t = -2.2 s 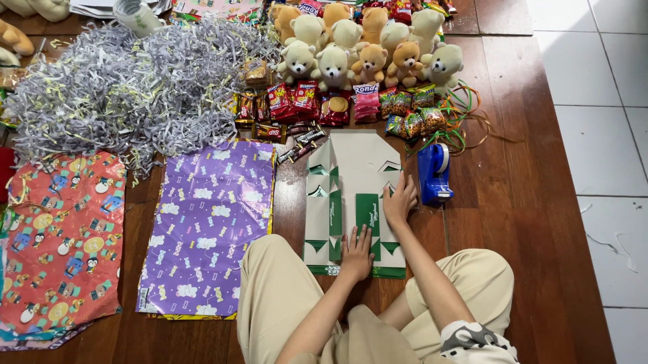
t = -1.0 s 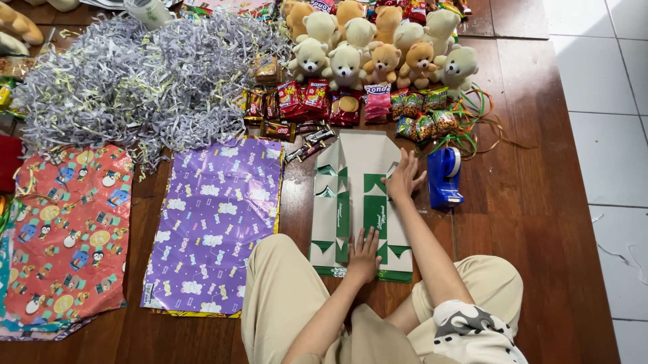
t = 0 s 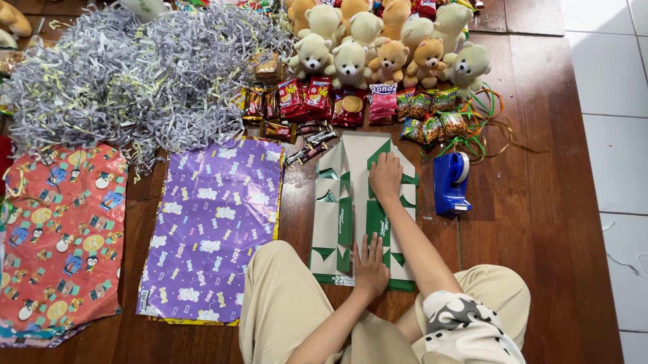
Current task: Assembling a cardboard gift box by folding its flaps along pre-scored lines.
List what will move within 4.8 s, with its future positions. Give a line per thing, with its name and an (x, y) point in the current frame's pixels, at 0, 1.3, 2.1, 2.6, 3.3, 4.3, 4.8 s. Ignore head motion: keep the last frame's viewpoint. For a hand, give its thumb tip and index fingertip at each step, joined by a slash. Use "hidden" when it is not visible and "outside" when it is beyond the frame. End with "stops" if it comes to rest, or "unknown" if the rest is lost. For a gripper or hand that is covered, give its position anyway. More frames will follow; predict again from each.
green and grey cardboard gift box: (364, 204) (365, 207) (369, 205) (367, 208) (361, 205) (345, 214) (345, 212)
left hand: (384, 267)/(381, 239) (396, 263)/(384, 237) (392, 245)/(399, 242) (350, 219)/(336, 215) (341, 240)/(336, 226) (354, 239)/(351, 232) (359, 226)/(355, 227)
right hand: (374, 164)/(380, 160) (366, 165)/(384, 145) (400, 187)/(407, 173) (351, 261)/(364, 237) (368, 256)/(352, 241) (402, 241)/(396, 238) (405, 243)/(400, 235)

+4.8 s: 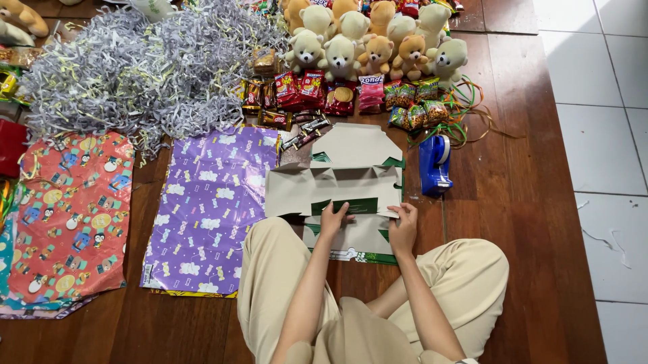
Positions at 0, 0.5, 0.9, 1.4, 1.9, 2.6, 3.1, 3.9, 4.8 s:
left hand: (350, 204)/(347, 206) (358, 206)/(360, 207) (359, 206)/(360, 208) (363, 208)/(361, 207) (363, 210)/(362, 210) (362, 210)/(363, 212) (363, 209)/(361, 210) (361, 205)/(359, 207) (329, 214)/(318, 196)
right hand: (393, 218)/(388, 210) (382, 209)/(385, 210) (374, 213)/(376, 212) (383, 210)/(385, 212) (381, 209)/(385, 212) (375, 213)/(379, 213) (374, 214)/(375, 216) (375, 212)/(379, 209) (377, 211)/(372, 205)

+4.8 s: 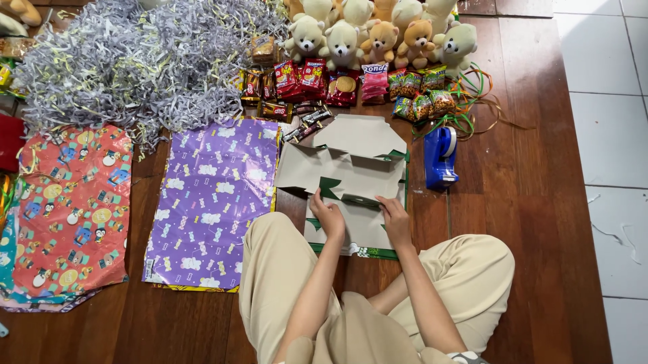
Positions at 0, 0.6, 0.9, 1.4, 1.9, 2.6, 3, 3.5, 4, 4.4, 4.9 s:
green and grey cardboard gift box: (343, 176) (343, 176) (345, 173) (344, 174) (351, 170) (352, 169) (361, 162) (359, 170) (368, 188) (369, 186) (392, 175)
left hand: (331, 208)/(319, 189) (326, 208)/(324, 204) (343, 206)/(348, 198) (350, 207)/(350, 203) (354, 202)/(357, 200) (357, 202)/(361, 203) (370, 206)/(370, 188) (355, 201)/(348, 200) (328, 200)/(337, 201) (346, 194)/(349, 187) (366, 211)/(367, 199)

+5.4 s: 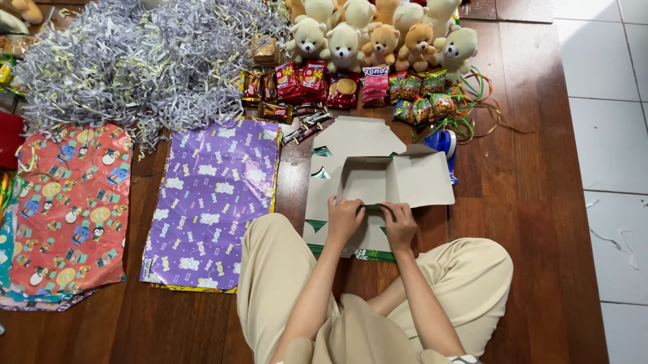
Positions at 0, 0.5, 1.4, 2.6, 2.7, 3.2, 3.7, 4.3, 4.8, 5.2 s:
right hand: (380, 205)/(382, 203) (378, 206)/(378, 207) (377, 207)/(375, 201) (377, 207)/(377, 206) (377, 207)/(377, 206) (377, 207)/(376, 205) (373, 209)/(373, 207) stops

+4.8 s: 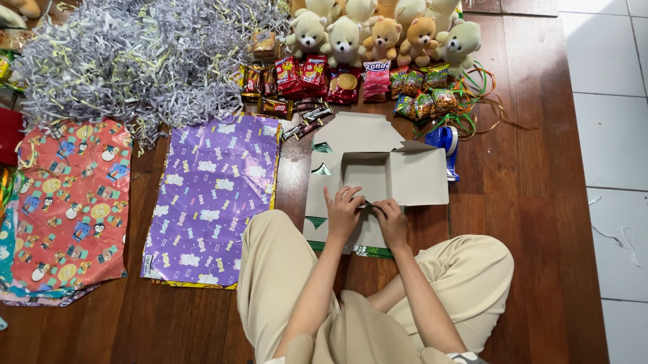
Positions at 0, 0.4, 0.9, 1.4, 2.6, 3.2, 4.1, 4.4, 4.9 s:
green and grey cardboard gift box: (390, 178) (390, 178) (390, 177) (389, 178) (390, 176) (389, 175) (367, 189) stops
left hand: (363, 205)/(362, 203) (370, 208)/(362, 198) (354, 212)/(360, 200) (360, 200)/(357, 200) (368, 203)/(369, 197) (362, 202)/(366, 183) (341, 194)/(346, 176) (340, 194)/(338, 172) (344, 196)/(344, 175)
right hand: (373, 207)/(371, 205) (373, 207)/(371, 206) (374, 207)/(372, 206) (373, 206)/(373, 201) (376, 205)/(376, 206) (375, 206)/(381, 202) (386, 201)/(385, 184) (386, 202)/(395, 181) (390, 202)/(400, 183)

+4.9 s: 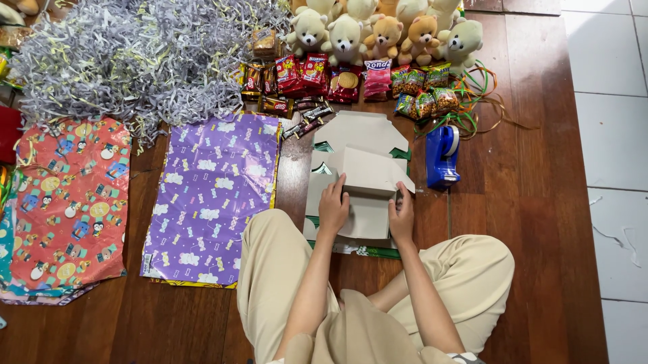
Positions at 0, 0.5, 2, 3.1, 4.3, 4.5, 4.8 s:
green and grey cardboard gift box: (369, 192) (366, 196) (365, 195) (363, 194) (360, 185) (364, 176) (363, 173)
left hand: (345, 195)/(345, 175) (340, 190)/(339, 179) (343, 189)/(348, 179) (338, 187)/(342, 179) (340, 185)/(329, 167) stops
right hand: (391, 201)/(401, 182) (388, 200)/(395, 184) (376, 190)/(371, 187) (352, 188)/(345, 187) (379, 214)/(387, 193) (379, 208)/(391, 188) (385, 203)/(396, 185)

